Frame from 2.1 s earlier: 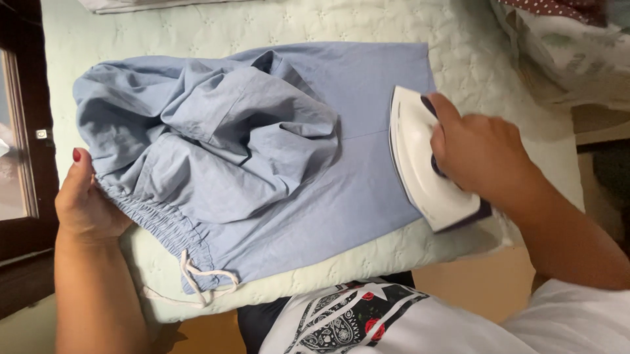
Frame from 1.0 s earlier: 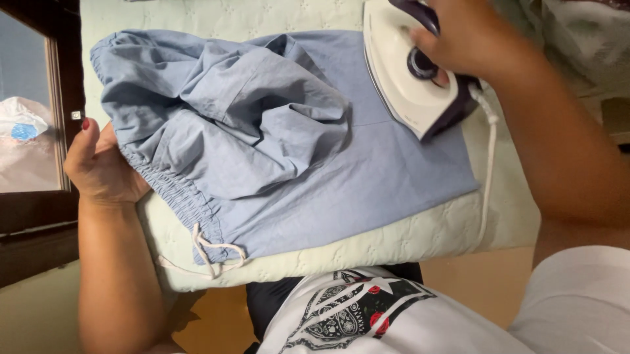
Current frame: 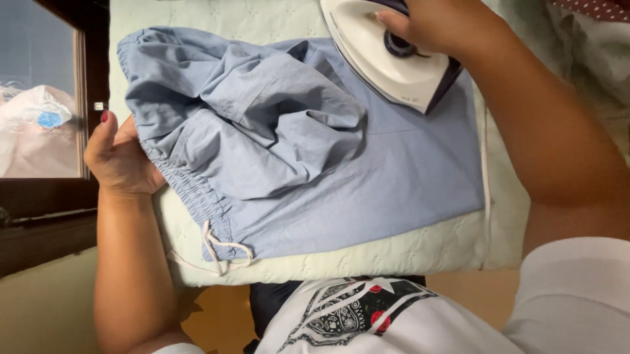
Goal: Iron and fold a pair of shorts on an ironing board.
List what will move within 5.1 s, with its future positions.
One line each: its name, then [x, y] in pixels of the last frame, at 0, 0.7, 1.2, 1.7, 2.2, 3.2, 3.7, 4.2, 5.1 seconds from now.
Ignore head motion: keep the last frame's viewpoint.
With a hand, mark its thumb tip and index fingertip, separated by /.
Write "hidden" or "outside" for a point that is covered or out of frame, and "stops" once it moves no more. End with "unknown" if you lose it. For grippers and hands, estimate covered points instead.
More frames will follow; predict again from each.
white and purple iron: [392, 47] [474, 160] [445, 105] [415, 58] [421, 72] [391, 68] [354, 57] [277, 38] [456, 64]
light blue drawstring shorts: [298, 140] [303, 139] [335, 146] [341, 151] [331, 147] [332, 148] [325, 149] [298, 158] [320, 149]
left hand: [109, 116]/[176, 103] [141, 97]/[151, 90] [279, 71]/[328, 26] [296, 124]/[322, 89] [274, 78]/[277, 85] [242, 64]/[226, 66] [157, 67]/[142, 95] [161, 92]/[137, 117] [171, 87]/[135, 118]
right hand: [381, 17]/[402, 4] [481, 147]/[461, 117] [443, 80]/[429, 49] [399, 32]/[390, 3] [405, 51]/[392, 23] [373, 47]/[362, 19] [341, 44]/[356, 25] [254, 21]/outside [447, 48]/[476, 36]

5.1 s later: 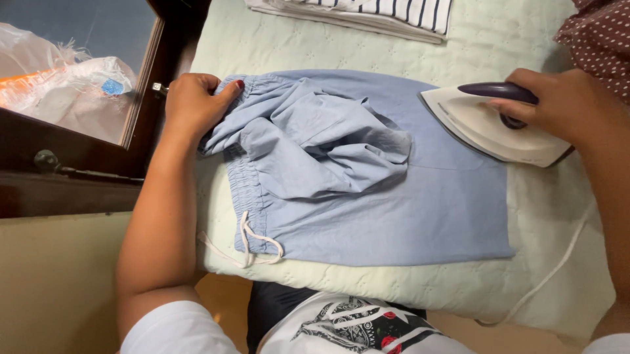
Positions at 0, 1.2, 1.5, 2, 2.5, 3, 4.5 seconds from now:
white and purple iron: [497, 121] [332, 61] [382, 75] [510, 131] [412, 86] hidden [467, 140]
left hand: [239, 84]/[202, 104] [240, 87]/[230, 87] [238, 88]/[229, 86] [238, 83]/[230, 83] [240, 77]/[236, 84] [235, 79]/[230, 83] [236, 80]/[230, 82]
right hand: [493, 105]/[519, 101] [312, 46]/[330, 40] [367, 56]/[387, 51] [509, 114]/[532, 109] [404, 75]/[420, 65] unknown

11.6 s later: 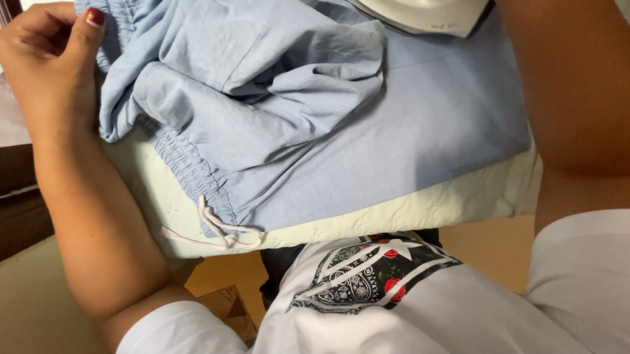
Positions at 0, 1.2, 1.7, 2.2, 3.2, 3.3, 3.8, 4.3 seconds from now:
white and purple iron: hidden [514, 95] [425, 149] [329, 189] [505, 101] [501, 86] [491, 83] [480, 79]
left hand: [97, 10]/[90, 21] [102, 7]/[89, 36] unknown

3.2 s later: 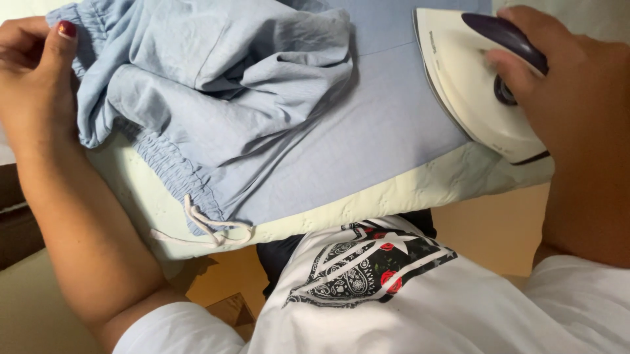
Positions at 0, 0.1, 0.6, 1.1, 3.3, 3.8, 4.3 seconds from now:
white and purple iron: [482, 79] [478, 64] [467, 61] [455, 58] hidden hidden [470, 34]
right hand: [494, 55]/[514, 13] [490, 36]/[517, 12] unknown

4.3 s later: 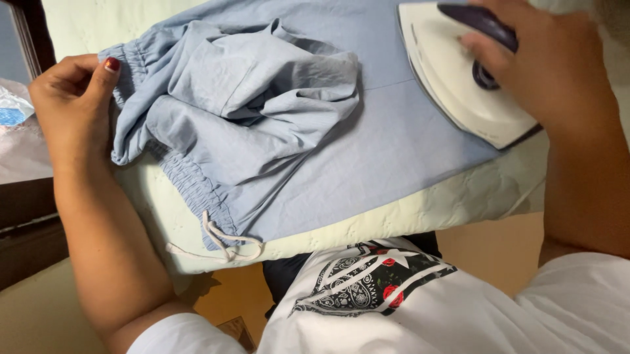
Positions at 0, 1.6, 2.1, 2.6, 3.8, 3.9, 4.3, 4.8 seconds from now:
light blue drawstring shorts: [298, 116] [311, 103] [314, 100] [320, 102] [319, 105] [321, 113] [319, 114] [315, 111]
left hand: [114, 60]/[109, 66] [119, 58]/[115, 62] [117, 57]/[114, 62] [117, 54]/[116, 63] [186, 159]/[174, 183] [194, 160]/[183, 171] [179, 150]/[103, 123] [155, 216]/[148, 193]

